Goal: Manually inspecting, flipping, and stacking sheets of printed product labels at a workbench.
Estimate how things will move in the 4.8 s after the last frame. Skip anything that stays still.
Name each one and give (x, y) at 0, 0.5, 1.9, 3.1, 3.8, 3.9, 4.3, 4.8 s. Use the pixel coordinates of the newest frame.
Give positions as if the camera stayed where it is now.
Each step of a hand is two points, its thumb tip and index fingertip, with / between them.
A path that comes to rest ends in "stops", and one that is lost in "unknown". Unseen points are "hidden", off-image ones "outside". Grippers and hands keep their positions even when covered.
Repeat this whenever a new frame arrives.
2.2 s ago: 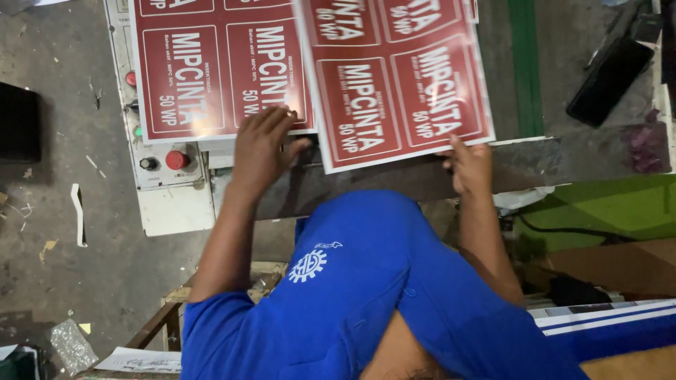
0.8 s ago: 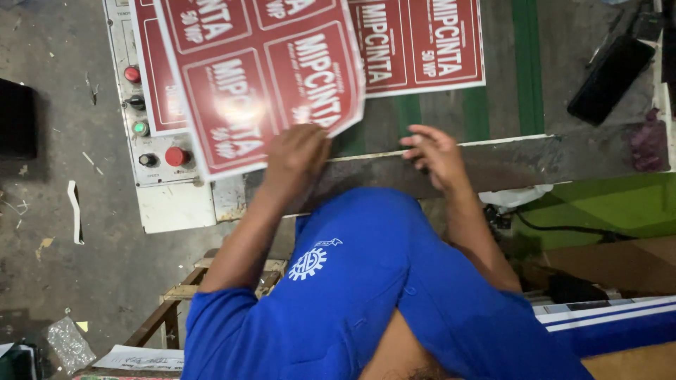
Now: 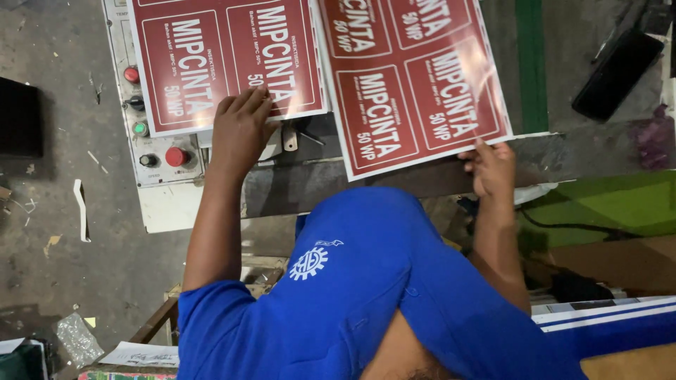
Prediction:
red label sheet: (407, 63) (419, 74) (464, 6) hidden hidden hidden hidden hidden
red label sheet: (225, 40) (225, 39) (367, 56) (435, 22) (435, 22) (435, 22) hidden hidden
red label sheet: hidden (306, 96) (306, 96) (223, 34) (271, 40) (289, 51) (367, 56) (420, 64)
red label sheet: hidden hidden hidden hidden (168, 77) (168, 77) (168, 77) (232, 42)
left hand: (278, 123)/(269, 101) (259, 103)/(256, 103) (309, 127)/(299, 111) (233, 96)/(229, 94) (335, 136)/(337, 119) (358, 145)/(356, 129) (308, 135)/(294, 114) (280, 125)/(278, 122)
right hand: (478, 137)/(477, 132) (483, 155)/(481, 150) (442, 133)/(440, 127) (465, 121)/(466, 112) (370, 136)/(362, 119) (371, 136)/(360, 130) (446, 137)/(445, 130) (481, 144)/(482, 138)

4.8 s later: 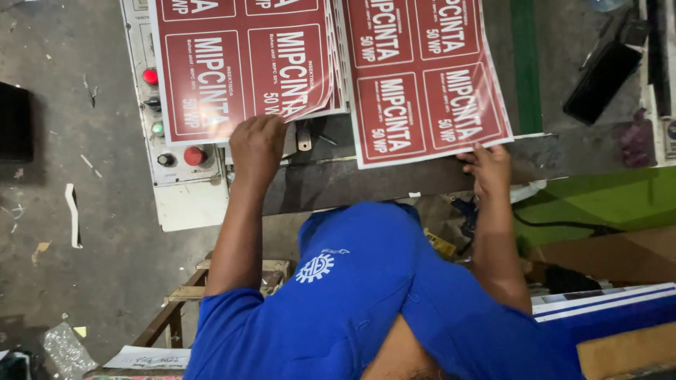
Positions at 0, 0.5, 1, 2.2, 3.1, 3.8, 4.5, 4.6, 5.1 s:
red label sheet: (417, 65) (396, 18) outside hidden hidden hidden hidden hidden hidden
red label sheet: (243, 40) (225, 49) (289, 75) (397, 46) outside hidden hidden hidden hidden
red label sheet: hidden (278, 85) (278, 85) (225, 37) (255, 29) (412, 53) (398, 18) (410, 9) (410, 9)
red label sheet: hidden hidden hidden hidden (183, 97) (247, 42) (231, 41) (233, 48) (298, 58)
left hand: (283, 124)/(281, 121) (226, 112)/(225, 109) (351, 151)/(351, 134) (267, 116)/(257, 119) (317, 114)/(319, 102) (279, 140)/(277, 120) (250, 124)/(247, 111) (256, 126)/(256, 114) (361, 149)/(354, 131)
right hand: (476, 143)/(476, 137) (448, 93)/(444, 92) (366, 145)/(358, 138) (446, 123)/(445, 119) (374, 124)/(366, 111) (462, 134)/(461, 128) (446, 95)/(441, 96) (441, 103)/(440, 95) (383, 128)/(378, 124)

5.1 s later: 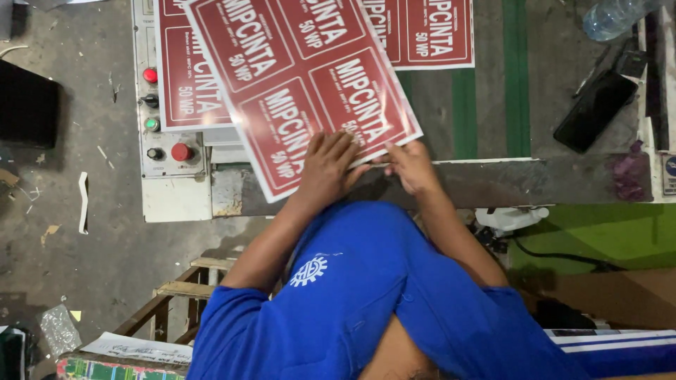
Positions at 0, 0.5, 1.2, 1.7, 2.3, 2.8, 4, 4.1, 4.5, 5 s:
red label sheet: (301, 72) (409, 81) (411, 64) (419, 41) (419, 41) hidden hidden hidden hidden hidden
red label sheet: (190, 69) (190, 69) (247, 50) (229, 47) (303, 65) (389, 71) (433, 22) (433, 22) (433, 22) hidden
red label sheet: hidden hidden (303, 102) (303, 102) (303, 102) (303, 102) (281, 61) (294, 65) (365, 70) (412, 84)
red label sheet: hidden hidden hidden hidden hidden hidden (186, 75) (186, 75) (186, 75) (243, 50)
left hand: (362, 162)/(357, 144) (278, 131)/(273, 105) (271, 115)/(267, 116) (233, 94)/(234, 94) (346, 149)/(354, 134) (320, 141)/(313, 122) (343, 155)/(343, 140) (361, 159)/(362, 142) (315, 129)/(312, 118) (275, 121)/(276, 118)
right hand: (387, 143)/(383, 139) (470, 163)/(468, 157) (457, 137)/(459, 139) (447, 146)/(447, 134) (372, 153)/(364, 139) (440, 156)/(444, 146) (386, 151)/(379, 142) (379, 153)/(371, 147) (437, 149)/(436, 138) (469, 164)/(467, 159)

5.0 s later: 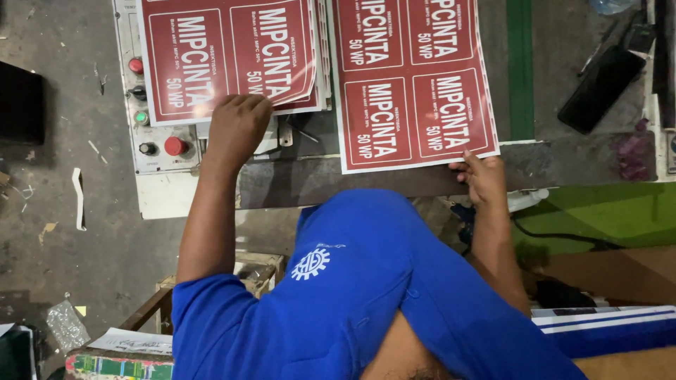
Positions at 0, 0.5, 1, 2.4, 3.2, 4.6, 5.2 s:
red label sheet: (408, 70) (405, 37) (431, 29) hidden hidden hidden hidden
red label sheet: (227, 37) (227, 36) (290, 56) (405, 39) (431, 21) hidden hidden
red label sheet: hidden (301, 95) (301, 95) (227, 38) (300, 46) (403, 9) (403, 9)
red label sheet: hidden hidden hidden hidden (192, 67) (239, 34) (301, 59)
left hand: (265, 111)/(267, 108) (258, 100)/(255, 99) (357, 151)/(357, 141) (244, 92)/(243, 89) (366, 144)/(362, 130) (267, 104)/(265, 102) (355, 137)/(351, 122)
right hand: (466, 151)/(464, 146) (456, 102)/(453, 106) (376, 152)/(369, 140) (455, 115)/(452, 115) (379, 127)/(373, 122) (465, 114)/(465, 109) (417, 128)/(413, 118)

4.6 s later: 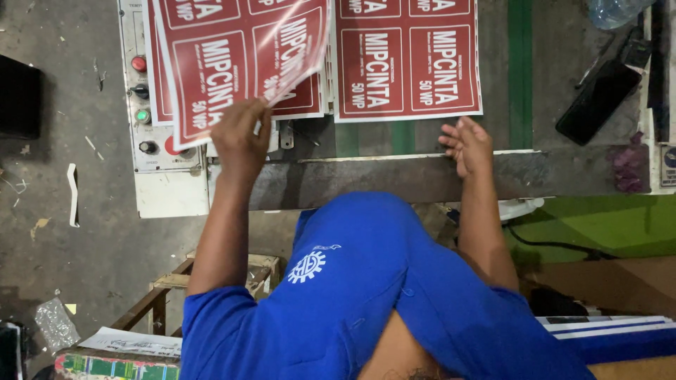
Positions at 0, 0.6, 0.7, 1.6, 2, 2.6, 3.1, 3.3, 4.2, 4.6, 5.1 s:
red label sheet: (245, 37) (306, 63) (322, 67) (407, 81) (404, 40) outside outside outside outside hidden hidden
red label sheet: (301, 95) (301, 95) (301, 95) (228, 46) (225, 38) (298, 52) (371, 55) (407, 62) (403, 4) stops
red label sheet: hidden hidden hidden (294, 98) (294, 98) (294, 98) (294, 98) (294, 98) (206, 28) (278, 63) (374, 62)
left hand: (267, 107)/(266, 105) (354, 141)/(350, 127) (335, 127)/(333, 119) (267, 98)/(263, 100) (255, 94)/(249, 97) (350, 143)/(348, 133) (314, 129)/(315, 116) (301, 117)/(282, 90) (274, 110)/(269, 107) (368, 147)/(365, 134) (294, 120)/(285, 106)
right hand: (460, 122)/(460, 117) (414, 134)/(410, 124) (427, 134)/(423, 124) (464, 163)/(462, 164) (456, 113)/(451, 113) (370, 144)/(363, 129) (428, 133)/(425, 124) (459, 137)/(456, 129) (457, 118)/(456, 111) (380, 145)/(370, 138) (454, 141)/(452, 136)

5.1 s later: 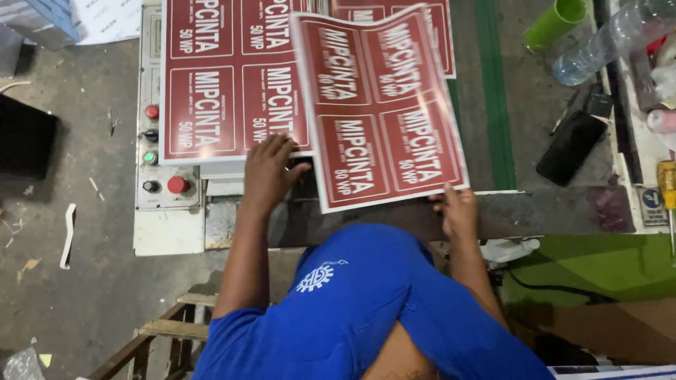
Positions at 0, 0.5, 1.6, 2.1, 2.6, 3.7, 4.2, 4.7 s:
red label sheet: (375, 110) (403, 120) (429, 48) (429, 48) hidden hidden hidden hidden
red label sheet: (235, 61) (244, 64) (303, 100) (374, 106) (407, 123) (408, 39) (408, 39) hidden
red label sheet: hidden (303, 137) (303, 137) (303, 137) (244, 69) (302, 103) (380, 109) (406, 121)
red label sheet: hidden hidden hidden hidden (306, 136) (306, 136) (306, 136) (239, 82)
left hand: (302, 159)/(294, 146) (273, 145)/(272, 144) (374, 186)/(370, 171) (295, 169)/(282, 141) (269, 143)/(263, 143) (372, 183)/(369, 172) (305, 169)/(295, 145) (279, 153)/(274, 154)
right hand: (446, 183)/(444, 179) (469, 192)/(467, 189) (380, 175)/(371, 178) (452, 176)/(450, 173) (476, 197)/(474, 197) (390, 177)/(381, 171) (457, 171)/(459, 163) (471, 189)/(474, 182)

